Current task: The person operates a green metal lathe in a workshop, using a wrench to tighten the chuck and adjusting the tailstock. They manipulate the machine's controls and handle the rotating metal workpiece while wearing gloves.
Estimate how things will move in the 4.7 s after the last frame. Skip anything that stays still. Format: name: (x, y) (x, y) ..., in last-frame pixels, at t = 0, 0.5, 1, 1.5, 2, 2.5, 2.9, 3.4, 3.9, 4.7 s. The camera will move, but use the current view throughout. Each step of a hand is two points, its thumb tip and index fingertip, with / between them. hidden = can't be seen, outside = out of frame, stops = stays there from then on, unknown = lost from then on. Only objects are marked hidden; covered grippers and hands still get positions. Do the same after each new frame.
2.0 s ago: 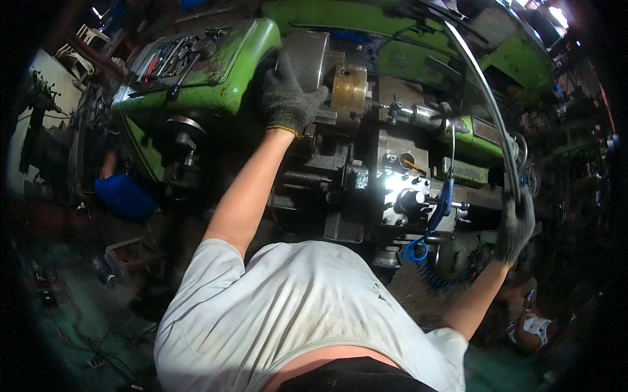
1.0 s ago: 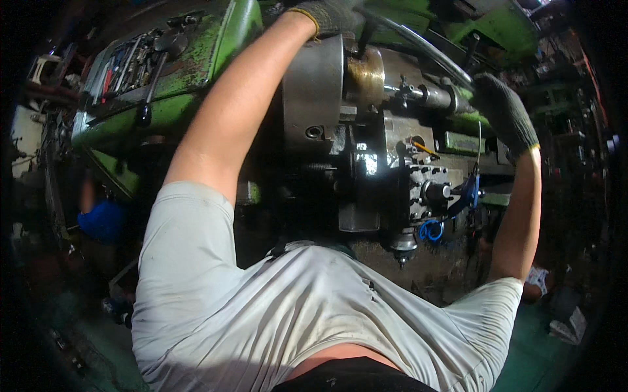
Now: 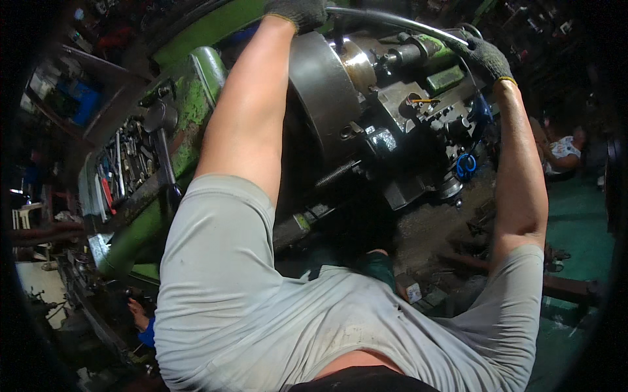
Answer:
long steel chuck wrench: (392, 20) (388, 19) (392, 21) (381, 10) (455, 27) (459, 103) (366, 202) (269, 288) (271, 252) hidden
round steel lathe chuck: (324, 98) (324, 98) (324, 98) (322, 92) (275, 114) (311, 94) stops
left hand: (331, 4)/(316, 9) (329, 8)/(319, 10) (330, 6)/(319, 11) outside (287, 37)/(253, 32) (465, 125)/(453, 84) (354, 248)/(341, 248) (276, 274)/(274, 270) (276, 240)/(269, 237) (333, 279)/(325, 283)
right hand: (461, 47)/(464, 40) (451, 48)/(459, 47) (456, 46)/(466, 41) (448, 35)/(456, 32) (499, 87)/(499, 85) (506, 96)/(508, 80) (478, 117)/(477, 103) (469, 177)/(470, 171) (470, 239)/(473, 236) (442, 207)/(442, 207)

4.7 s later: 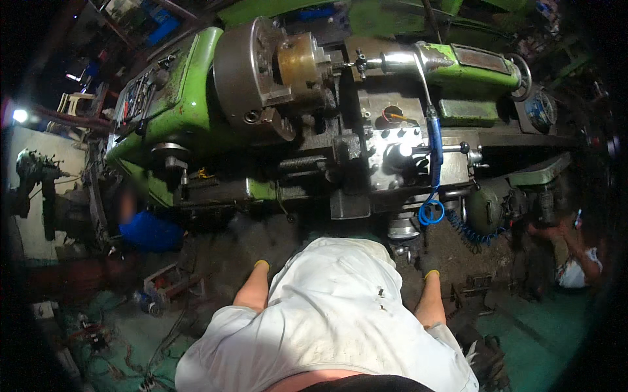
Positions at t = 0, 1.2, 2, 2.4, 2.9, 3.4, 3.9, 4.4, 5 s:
round steel lathe chuck: (247, 76) (247, 76) (247, 76) (247, 76) (247, 76) (247, 76) (259, 87) (244, 73) (252, 86)
gear lever with black knob: (147, 111) (147, 111) (147, 111) (148, 110) (159, 95) (143, 113) (143, 113) (143, 113) (151, 101)
left hand: (278, 256)/(272, 256) (303, 233)/(296, 232) (293, 203)/(288, 203) (159, 114)/(149, 119) (168, 103)/(161, 109) (227, 46)/(204, 33) (266, 39)/(220, 29) (263, 69)/(218, 60) (153, 114)/(136, 113)
right hand: (416, 252)/(419, 253) (441, 242)/(442, 243) (459, 257)/(461, 256) (451, 246)/(453, 247) (441, 243)/(441, 245) (442, 236)/(442, 238) (476, 216)/(480, 211) (445, 100)/(456, 91) (451, 99)/(458, 100)

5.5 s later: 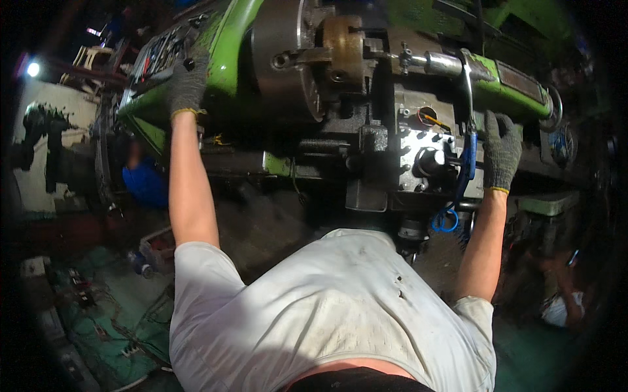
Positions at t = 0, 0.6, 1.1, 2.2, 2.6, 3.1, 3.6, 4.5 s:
thin spindle control lever: (296, 186) (296, 175) (285, 174) (329, 218) hidden hidden hidden hidden
left hand: (201, 56)/(183, 58) (304, 183)/(310, 188) (296, 176)/(295, 180) (338, 252)/(334, 254) (341, 260)/(335, 259) (353, 223)/(345, 223) (348, 251)/(340, 250) (351, 253)/(344, 252)
right hand: (486, 114)/(491, 114) (489, 123)/(497, 126) (496, 116)/(496, 115) (481, 151)/(478, 136) (482, 232)/(482, 228) (447, 282)/(450, 276) (465, 250)/(465, 249) (465, 251)/(464, 251)

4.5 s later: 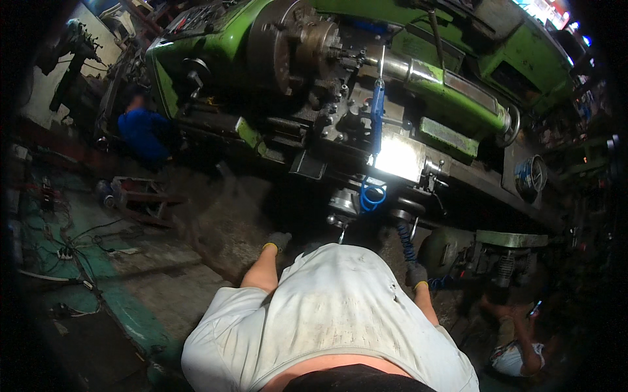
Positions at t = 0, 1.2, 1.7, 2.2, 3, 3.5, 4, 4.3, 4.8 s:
left hand: (292, 239)/(286, 239) (292, 231)/(289, 234) (293, 233)/(287, 235) (295, 235)/(291, 239) (291, 230)/(288, 232) (282, 217)/(279, 215) (292, 225)/(288, 224) (296, 227)/(293, 226) (295, 236)/(293, 238)
right hand: (407, 264)/(407, 266) (405, 262)/(405, 262) (405, 266)/(406, 265) (410, 263)/(410, 266) (404, 278)/(406, 275) (374, 282)/(377, 285) (377, 292)/(381, 289) (389, 280)/(386, 285) (395, 286)/(398, 284)

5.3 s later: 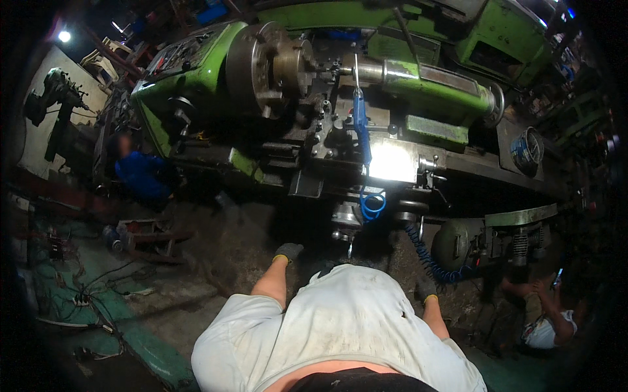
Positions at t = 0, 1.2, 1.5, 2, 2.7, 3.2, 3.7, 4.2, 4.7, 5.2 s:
thin spindle control lever: hidden (253, 172) (253, 173) (254, 170) (260, 186) stops
blue air blow gun: (360, 118) (360, 118) (360, 118) (360, 118) (373, 121) (414, 148) (363, 73) (350, 81) stops
left hand: (301, 246)/(299, 248) (251, 178)/(255, 179) (252, 179)/(255, 179) (258, 179)/(252, 175) (281, 204)/(273, 206) (321, 128)/(321, 119) (351, 123)/(346, 124) (352, 126)/(347, 124) (361, 144)/(350, 122) (361, 143)/(348, 121)
right hand: (415, 280)/(416, 284) (409, 303)/(415, 302) (409, 298)/(414, 297) (418, 279)/(423, 275) (365, 133)/(382, 115) (418, 152)/(402, 152) (358, 79)/(358, 69) (345, 88)/(345, 72) (345, 90)/(348, 82) (344, 92)/(348, 80)

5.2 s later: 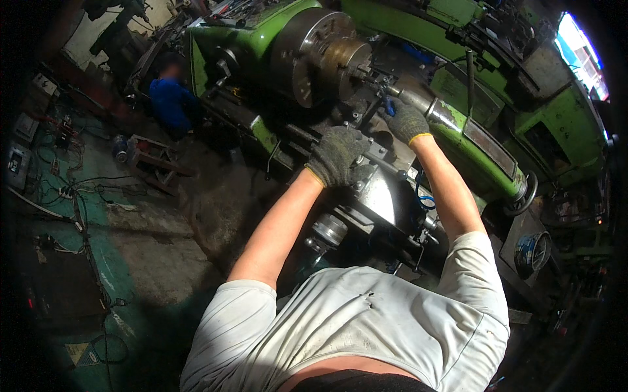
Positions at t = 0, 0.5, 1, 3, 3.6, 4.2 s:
blue air blow gun: (389, 106) (392, 102) (400, 98) (395, 108) (378, 105) (377, 106)
right hand: (382, 112)/(392, 101) (384, 106)/(392, 95) (386, 96)/(392, 98) (384, 114)/(394, 97) (377, 113)/(390, 108) (375, 114)/(388, 110)

